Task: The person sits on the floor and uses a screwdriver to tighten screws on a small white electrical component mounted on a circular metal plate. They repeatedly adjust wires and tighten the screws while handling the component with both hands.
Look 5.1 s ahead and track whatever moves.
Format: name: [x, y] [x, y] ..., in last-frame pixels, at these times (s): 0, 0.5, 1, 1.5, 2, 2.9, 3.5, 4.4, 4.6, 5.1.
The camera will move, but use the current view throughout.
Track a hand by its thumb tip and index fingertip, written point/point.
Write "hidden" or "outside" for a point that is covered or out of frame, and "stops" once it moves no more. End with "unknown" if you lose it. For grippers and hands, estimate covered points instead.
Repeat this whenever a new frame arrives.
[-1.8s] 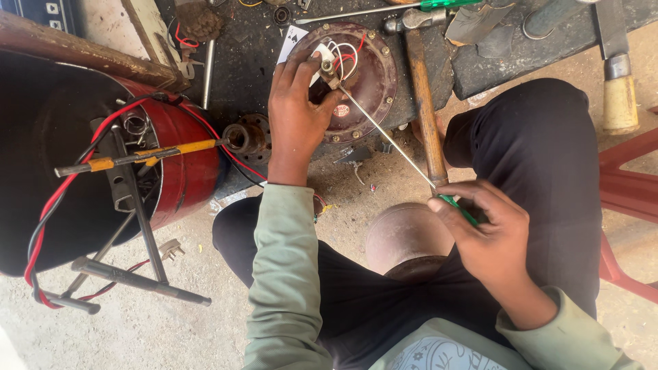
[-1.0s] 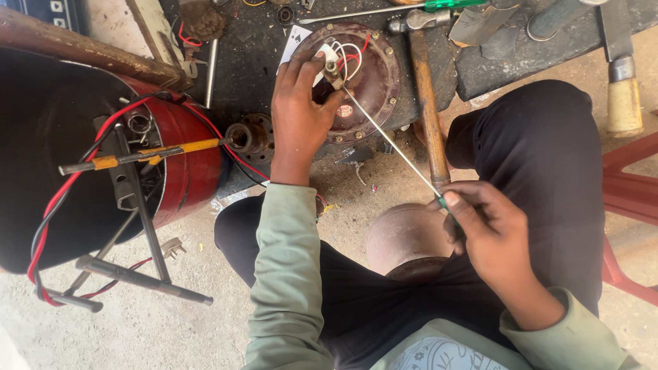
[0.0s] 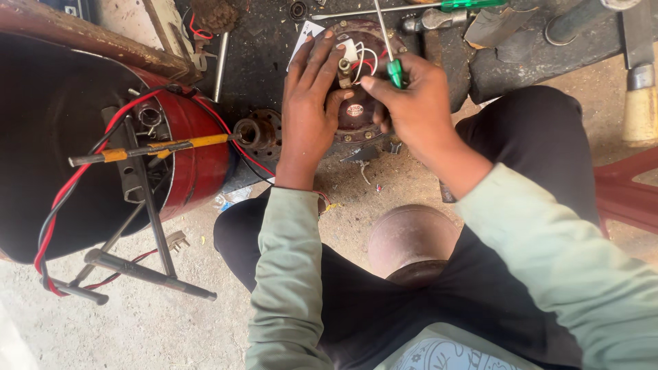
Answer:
green-handled screwdriver: [389, 49] [403, 48] [402, 49] [402, 49] [404, 49] [399, 39] [425, 43] [421, 44] [419, 43] [414, 41]
left hand: [345, 91]/[342, 46] [350, 101]/[343, 83] [354, 103]/[348, 92] [354, 100]/[348, 94] [356, 101]/[355, 89] [358, 99]/[355, 88] [364, 108]/[364, 82] [353, 94]/[342, 63] stops
right hand: [367, 82]/[373, 81] [372, 82]/[381, 69] [369, 84]/[377, 72] [368, 85]/[377, 75] [373, 85]/[384, 76] [378, 84]/[383, 73] [380, 76]/[396, 66] [374, 76]/[393, 71] [371, 77]/[389, 70] [368, 77]/[386, 69]

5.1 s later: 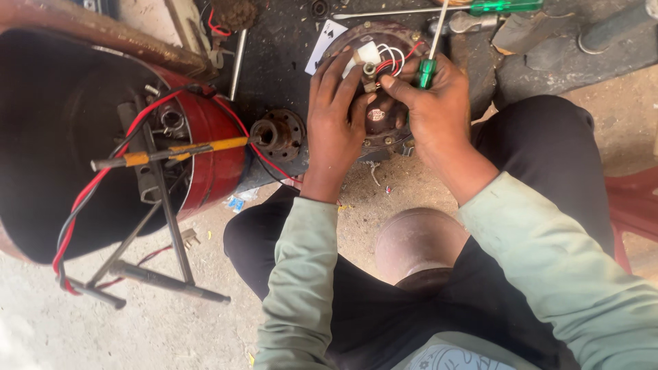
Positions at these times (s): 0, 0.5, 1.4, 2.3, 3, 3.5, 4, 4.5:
green-handled screwdriver: [435, 43] [422, 39] [439, 27] [430, 34] [438, 23] [416, 34] [424, 23] [426, 30]
left hand: [368, 98]/[361, 66] [372, 99]/[366, 68] [596, 320]/outside [369, 96]/[376, 61] unknown
right hand: [386, 79]/[404, 71] [385, 74]/[405, 68] [392, 66]/[413, 63] [386, 77]/[396, 61] [394, 72]/[410, 59] [381, 77]/[390, 65] [388, 73]/[397, 53] [386, 80]/[395, 67]

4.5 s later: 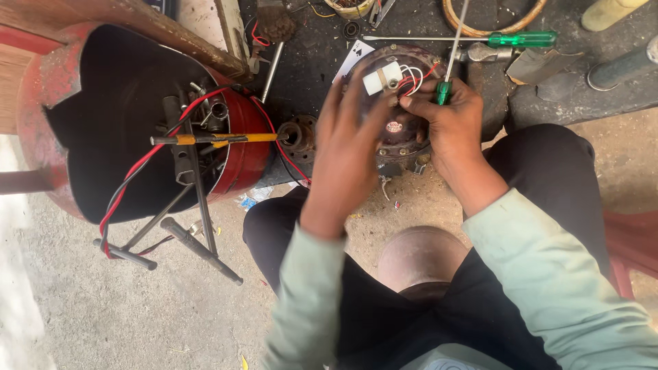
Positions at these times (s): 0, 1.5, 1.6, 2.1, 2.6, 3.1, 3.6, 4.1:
green-handled screwdriver: [451, 60] [446, 112] [461, 147] [457, 188] [455, 189] [454, 192] [464, 185] [473, 179]
left hand: [368, 140]/[391, 103] [386, 114]/[404, 77] [386, 114]/[402, 77] [387, 114]/[403, 78] [381, 114]/[402, 80] [380, 115]/[402, 78] [384, 113]/[405, 78] [394, 113]/[414, 75]
right hand: [409, 102]/[419, 90] [468, 160]/[464, 145] [477, 198]/[478, 178] [485, 233]/[495, 216] [481, 233]/[491, 215] [479, 233]/[489, 215] [494, 219]/[500, 207] [506, 213]/[508, 205]

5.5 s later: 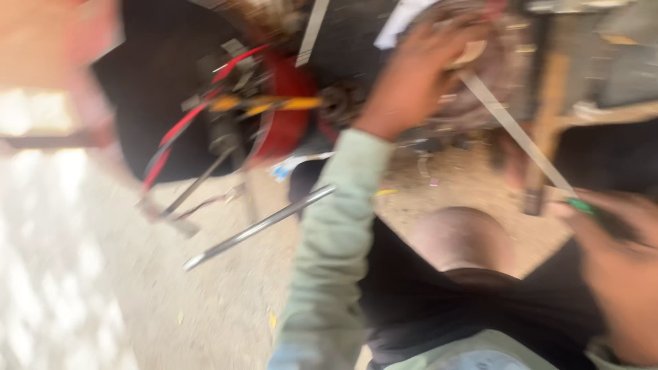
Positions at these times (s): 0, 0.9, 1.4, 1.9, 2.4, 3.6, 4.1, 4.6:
green-handled screwdriver: [545, 166] [535, 157] [546, 156] [532, 157] [529, 158] [522, 159] [518, 164] [521, 164]
round metal plate with wired white component: [465, 64] [459, 62] [463, 60] [454, 60] [453, 63] stops
left hand: [463, 72]/[485, 29] [464, 68]/[489, 22] [469, 68]/[494, 20] [452, 73]/[480, 25] [448, 75]/[478, 27] [440, 77]/[468, 28] stops
right hand: [564, 214]/[575, 205] [557, 201]/[573, 191] [562, 200]/[576, 191] [546, 199]/[563, 183] [546, 202]/[562, 187] stops

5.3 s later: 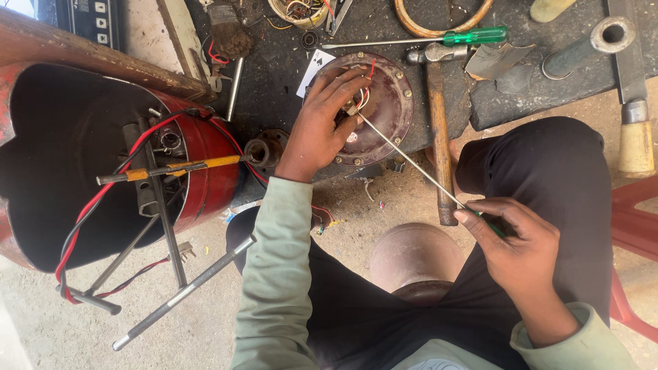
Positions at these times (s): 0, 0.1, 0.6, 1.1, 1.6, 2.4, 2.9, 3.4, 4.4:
green-handled screwdriver: [436, 184] [436, 184] [438, 184] [437, 185] [435, 178] [411, 177] [410, 174] [415, 162] [414, 166]
round metal plate with wired white component: [359, 109] [359, 109] [360, 109] [359, 108] [357, 107] [334, 93] [334, 94] [339, 93] [342, 93]
left hand: [361, 121]/[368, 78] [360, 121]/[369, 78] [361, 122]/[369, 78] [359, 119]/[370, 79] [357, 119]/[361, 72] [334, 103]/[333, 59] [337, 102]/[337, 59] [340, 97]/[340, 57] [350, 93]/[347, 59]
right hand: [461, 215]/[471, 203] [461, 215]/[470, 203] [462, 216]/[472, 204] [461, 214]/[474, 203] [463, 217]/[474, 203] [437, 211]/[441, 192] [435, 208]/[439, 191] [445, 196]/[448, 180] [441, 183]/[439, 188]

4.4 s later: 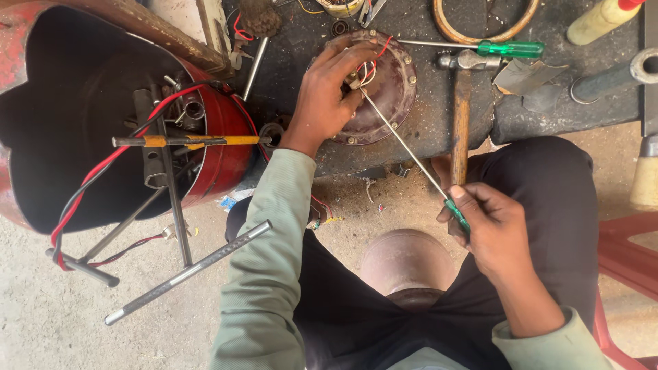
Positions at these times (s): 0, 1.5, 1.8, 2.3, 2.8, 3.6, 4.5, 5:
right hand: [450, 192]/[446, 196] [451, 200]/[442, 195] [448, 201]/[460, 187] [445, 199]/[445, 193] [462, 191]/[442, 198] [451, 207]/[446, 194] [450, 205]/[445, 194] [449, 199]/[448, 187]

